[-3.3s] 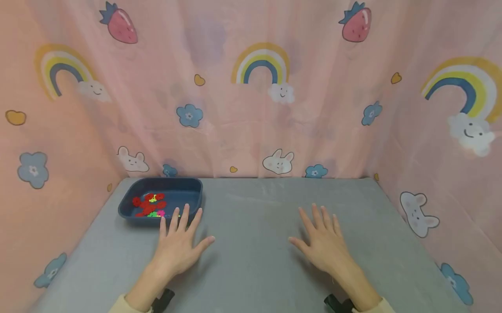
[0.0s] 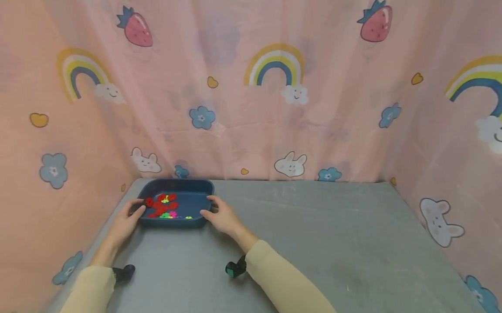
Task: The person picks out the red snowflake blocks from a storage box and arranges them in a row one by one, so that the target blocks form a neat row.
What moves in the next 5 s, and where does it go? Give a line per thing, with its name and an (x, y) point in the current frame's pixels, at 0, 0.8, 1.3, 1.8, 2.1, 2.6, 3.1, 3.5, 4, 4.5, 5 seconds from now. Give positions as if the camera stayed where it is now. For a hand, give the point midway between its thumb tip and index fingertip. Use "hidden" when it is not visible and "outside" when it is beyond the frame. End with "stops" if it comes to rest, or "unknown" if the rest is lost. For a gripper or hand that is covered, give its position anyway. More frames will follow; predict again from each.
dark blue storage box: (176, 203) (192, 197) (218, 200) (237, 213) (239, 220) (238, 224) stops
left hand: (154, 202) (167, 199) (193, 202) (212, 216) (214, 222) (212, 225) (214, 220) (214, 218) (209, 217) stops
right hand: (213, 203) (230, 199) (260, 203) (279, 216) (281, 223) (283, 223) (281, 208) (265, 205) (245, 208) (234, 218) (235, 226)

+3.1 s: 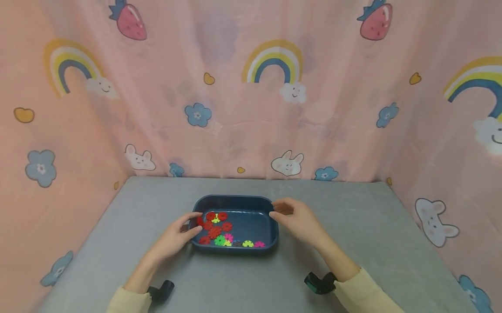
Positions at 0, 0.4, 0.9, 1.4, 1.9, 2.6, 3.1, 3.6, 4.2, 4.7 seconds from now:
red snowflake block: (227, 226) (227, 226) (227, 226) (227, 226) (226, 226) (227, 222) (240, 217) (269, 206) (285, 196) (282, 204)
right hand: (278, 208) (262, 205) (242, 208) (230, 218) (231, 226) (233, 224) (247, 218) (276, 208) (291, 198) (289, 203)

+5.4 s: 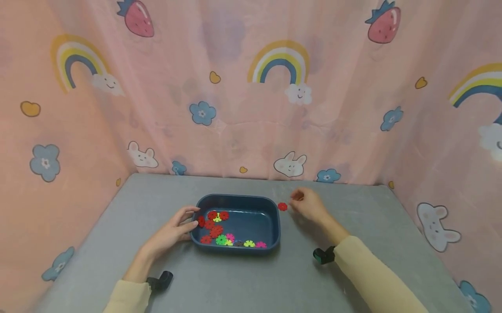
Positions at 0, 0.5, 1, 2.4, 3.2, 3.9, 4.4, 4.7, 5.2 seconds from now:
red snowflake block: (214, 233) (214, 233) (214, 233) (214, 232) (218, 221) (234, 216) (262, 205) (280, 196) (292, 196)
right hand: (297, 198) (283, 192) (257, 202) (220, 230) (223, 222) (241, 218) (269, 207) (286, 197) (298, 196)

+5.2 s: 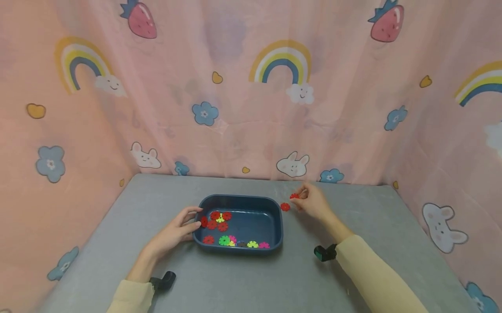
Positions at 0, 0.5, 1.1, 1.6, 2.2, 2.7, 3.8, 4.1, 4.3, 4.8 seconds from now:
red snowflake block: (295, 196) (295, 204) stops
right hand: (301, 196) (301, 204) (307, 200) (301, 197) (274, 205) (243, 217) (216, 235) (216, 239) (217, 237) (219, 235)

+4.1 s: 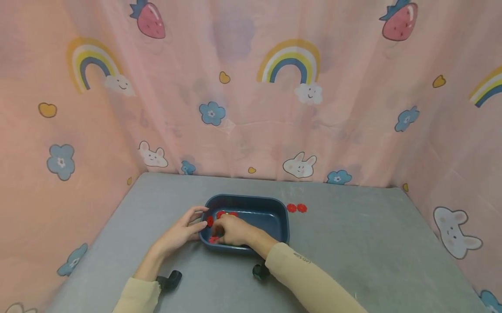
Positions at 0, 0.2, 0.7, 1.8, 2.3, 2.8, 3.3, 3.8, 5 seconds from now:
red snowflake block: (213, 239) (214, 239) (217, 235) (252, 217) (279, 208) (306, 201) (313, 204) (313, 209) hidden
right hand: (222, 239) (223, 238) (225, 236) (259, 218) (288, 209) (313, 202) (320, 204) (322, 204) (287, 200)

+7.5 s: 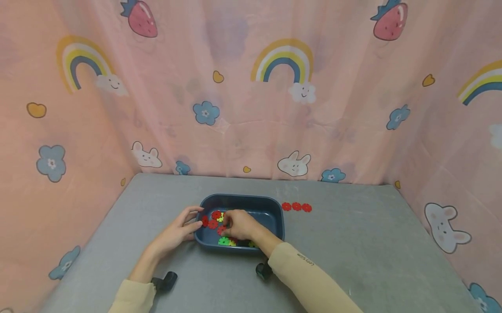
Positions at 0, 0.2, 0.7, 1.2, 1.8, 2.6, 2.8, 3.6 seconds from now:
red snowflake block: (222, 230) (223, 230) (223, 229) (227, 223) (246, 208) (295, 199) (307, 198) (317, 206)
right hand: (230, 230) (231, 230) (231, 229) (235, 222) (255, 208) (304, 200) (315, 198) (325, 205)

